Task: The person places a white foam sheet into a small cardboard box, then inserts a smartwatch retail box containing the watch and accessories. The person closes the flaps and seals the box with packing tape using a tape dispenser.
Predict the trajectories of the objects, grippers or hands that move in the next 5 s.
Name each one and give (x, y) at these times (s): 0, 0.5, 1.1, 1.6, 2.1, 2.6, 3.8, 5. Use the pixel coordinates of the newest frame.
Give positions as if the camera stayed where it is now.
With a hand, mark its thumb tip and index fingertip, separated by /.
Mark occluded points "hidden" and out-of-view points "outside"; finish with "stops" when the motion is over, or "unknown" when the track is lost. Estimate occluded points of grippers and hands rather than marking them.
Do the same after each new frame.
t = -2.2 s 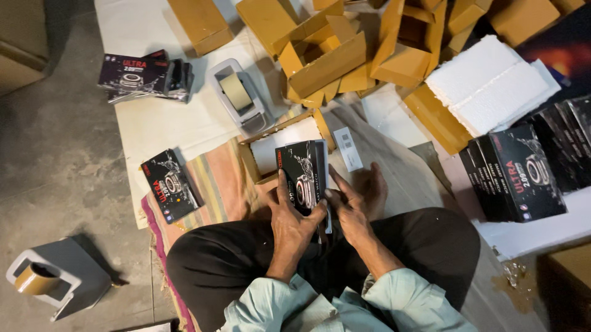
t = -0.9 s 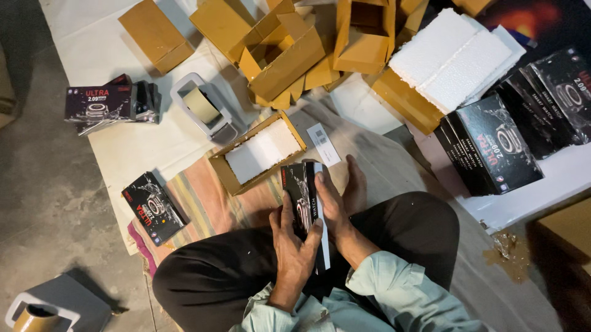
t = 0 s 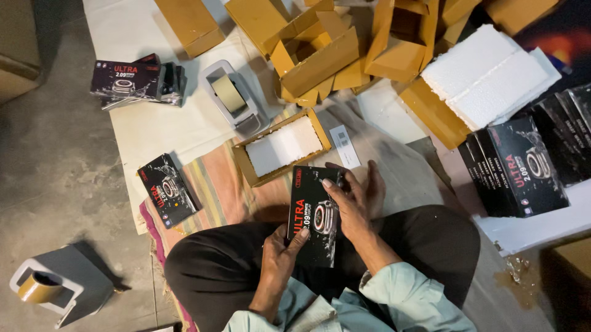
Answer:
black ULTRA smartwatch retail box: (317, 216) (310, 205) (298, 183) (267, 152) (264, 171) (272, 180) (278, 186) (287, 171)
small brown cardboard box: (282, 148) (282, 148) (282, 148) (287, 151) (287, 162) (283, 175) (282, 186) (286, 172)
left hand: (305, 232)/(304, 233) (292, 224)/(296, 207) (241, 180)/(255, 180) (223, 155)/(224, 167) (228, 176)/(225, 186) (259, 196)/(241, 200) (245, 189)/(238, 188) (274, 180)/(269, 176)
right hand: (329, 186)/(330, 172) (322, 192)/(351, 163) (350, 158)/(352, 163) (332, 145)/(339, 129) (334, 155)/(338, 152) (332, 169)/(335, 161) (338, 169)/(340, 161) (326, 174)/(324, 159)

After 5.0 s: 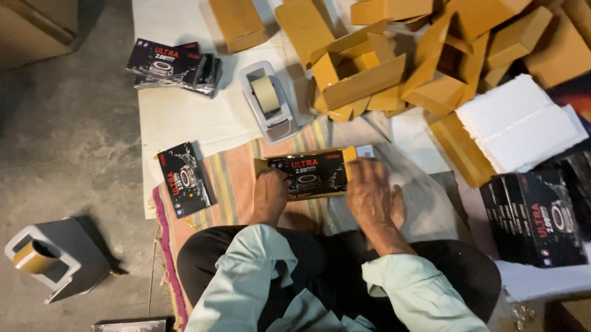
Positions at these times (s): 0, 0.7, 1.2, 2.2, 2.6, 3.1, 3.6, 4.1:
left hand: (291, 181)/(287, 176) (278, 186)/(273, 189) (275, 184)/(274, 187) (281, 181)/(265, 169) (290, 185)/(274, 165) (301, 188)/(279, 153) (297, 182)/(286, 156) (302, 193)/(282, 151)
right hand: (350, 183)/(350, 169) (296, 162)/(296, 162) (414, 156)/(409, 149) (341, 189)/(354, 166) (348, 185)/(354, 158) (336, 200)/(348, 153) (329, 175)/(347, 139) (319, 198)/(330, 185)

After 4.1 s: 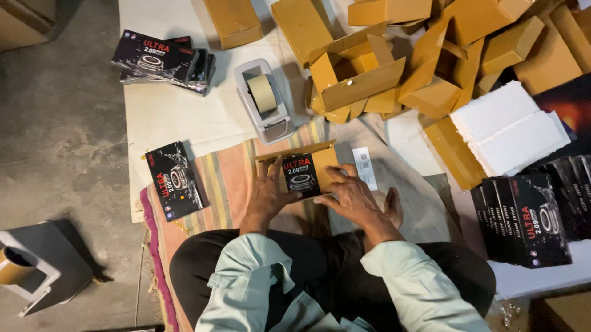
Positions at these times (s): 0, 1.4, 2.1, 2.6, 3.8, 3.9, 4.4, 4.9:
strip of clear packing tape: hidden hidden hidden hidden (273, 119) (270, 127) (282, 143) (279, 144)
left hand: (299, 198)/(278, 155) (309, 211)/(269, 170) (302, 210)/(281, 157) (285, 169)/(280, 171) (237, 153)/(273, 138) (236, 153)/(273, 141) (237, 151)/(274, 140) (250, 143)/(276, 136)
right hand: (317, 202)/(327, 189) (301, 199)/(318, 161) (296, 182)/(314, 150) (316, 163)/(333, 140) (271, 112)/(277, 116) (271, 115)/(275, 118) (286, 147)/(296, 139) (288, 150)/(294, 145)

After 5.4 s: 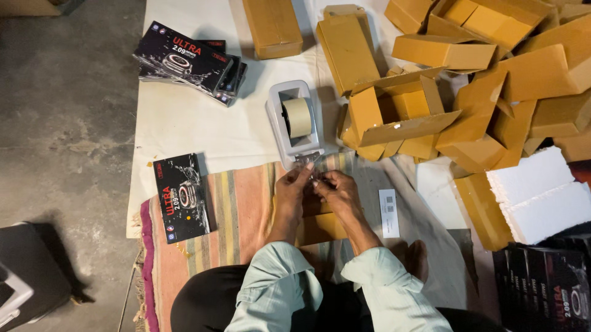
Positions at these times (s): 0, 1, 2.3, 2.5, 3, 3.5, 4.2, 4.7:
strip of clear packing tape: (309, 173) (309, 173) (317, 214) (321, 221) (325, 223) (324, 221) (319, 219) (318, 219)
left hand: (308, 166)/(310, 170) (312, 169)/(315, 175) (295, 217)/(305, 199) (302, 217)/(309, 203) (321, 221)/(326, 210) (316, 229)/(306, 215) (314, 220)/(303, 208) (310, 219)/(276, 216)
right hand: (314, 181)/(316, 179) (317, 188)/(321, 182) (353, 219)/(335, 222) (346, 226)/(334, 224) (331, 230)/(332, 226) (333, 219)/(347, 199) (331, 215)/(345, 197) (329, 216)/(346, 201)

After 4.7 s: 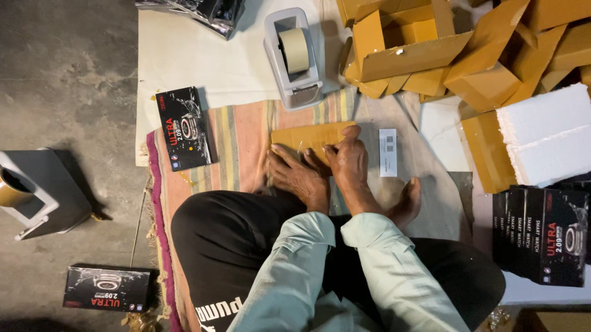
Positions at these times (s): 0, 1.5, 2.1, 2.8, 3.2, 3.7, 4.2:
small brown cardboard box: (314, 151) (316, 147) (316, 150) (327, 146) (324, 154) (324, 160) (324, 160)
strip of clear packing tape: (314, 149) (317, 147) (317, 148) (332, 138) (323, 144) hidden hidden
left hand: (306, 148)/(272, 143) (260, 147)/(267, 153) (281, 144)/(269, 146) (326, 154)/(306, 147) (310, 170)/(306, 167) (290, 110)/(297, 109) (290, 111)/(301, 98)
right hand: (326, 147)/(343, 132) (330, 205)/(316, 187) (328, 167)/(326, 130) (334, 160)/(355, 143) (329, 171)/(346, 145) (333, 80)/(339, 77) (297, 68)/(304, 72)

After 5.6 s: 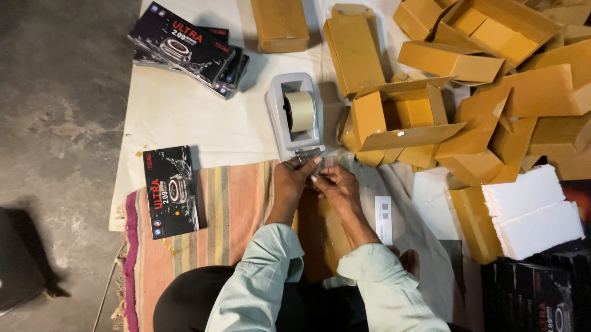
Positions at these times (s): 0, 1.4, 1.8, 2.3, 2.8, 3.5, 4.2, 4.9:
small brown cardboard box: (323, 232) (323, 232) (319, 225) (320, 227) (321, 223) (321, 220) (327, 222) (345, 234)
strip of clear packing tape: (311, 167) (322, 200) (307, 191) (309, 190) (308, 186) (313, 193) (320, 199) (339, 218)
left hand: (319, 160)/(315, 163) (312, 211)/(305, 193) (301, 197)/(290, 185) (306, 196)/(293, 184) (306, 193)/(293, 182) (305, 202)/(286, 197) (315, 200)/(296, 200) (346, 245)/(324, 219)
right hand: (315, 178)/(321, 173) (334, 207)/(340, 188) (318, 188)/(325, 171) (323, 183)/(325, 170) (319, 185)/(325, 170) (309, 200)/(335, 184) (321, 195)/(338, 186) (372, 198)/(368, 194)

